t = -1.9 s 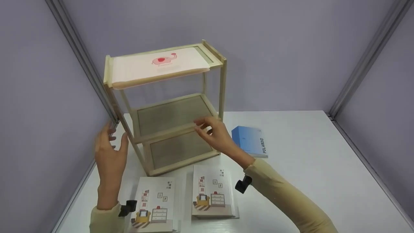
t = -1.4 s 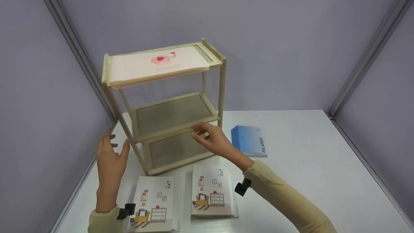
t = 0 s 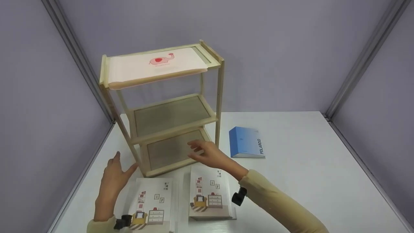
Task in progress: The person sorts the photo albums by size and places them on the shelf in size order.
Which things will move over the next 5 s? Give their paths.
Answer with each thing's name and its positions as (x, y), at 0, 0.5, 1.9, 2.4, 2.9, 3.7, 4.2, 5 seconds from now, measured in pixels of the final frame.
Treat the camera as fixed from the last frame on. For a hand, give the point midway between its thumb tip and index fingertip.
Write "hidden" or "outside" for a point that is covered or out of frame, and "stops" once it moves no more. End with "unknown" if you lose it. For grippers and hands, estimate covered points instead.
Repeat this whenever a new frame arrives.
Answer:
left hand: (129, 157) (132, 165) (136, 182) (139, 188) (142, 190) (143, 190) (144, 189) (146, 187)
right hand: (189, 149) (187, 153) (183, 168) (180, 174) (179, 180) (174, 186) (171, 191) (171, 191)

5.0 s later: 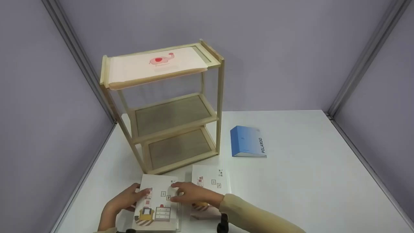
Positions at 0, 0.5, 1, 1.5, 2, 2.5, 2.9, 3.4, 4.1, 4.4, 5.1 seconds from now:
white photo album with room illustration: (156, 202) (156, 200) (155, 200) (155, 200) (155, 199) (157, 195) (161, 190) (162, 187) (165, 185) (165, 186) (168, 185)
right hand: (172, 191) (173, 190) (173, 190) (171, 190) (169, 193) (170, 188) (173, 184) (175, 181) (180, 182) (183, 183) (187, 187)

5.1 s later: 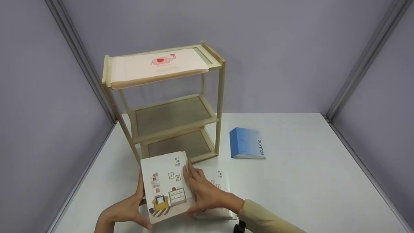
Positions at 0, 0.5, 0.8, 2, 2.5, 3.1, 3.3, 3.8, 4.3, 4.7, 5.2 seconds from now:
white photo album with room illustration: (168, 185) (167, 179) (167, 175) (163, 160) (162, 156) (161, 152) (161, 151) (160, 145) (159, 141) (158, 138) (157, 136)
left hand: (148, 191) (150, 186) (150, 183) (146, 172) (147, 169) (145, 167) (145, 164) (144, 158) (143, 153) (142, 151) (141, 150)
right hand: (186, 187) (188, 182) (188, 179) (186, 167) (185, 165) (184, 160) (183, 159) (183, 153) (184, 149) (183, 147) (181, 145)

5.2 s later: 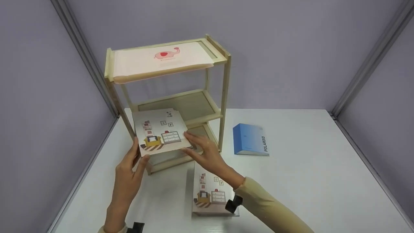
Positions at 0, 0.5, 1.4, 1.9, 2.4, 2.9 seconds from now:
white photo album with room illustration: (160, 131) (160, 129) (157, 125) (156, 123) stops
left hand: (144, 146) (144, 145) (143, 141) (142, 139) stops
right hand: (185, 141) (183, 139) (183, 134) (181, 133) stops

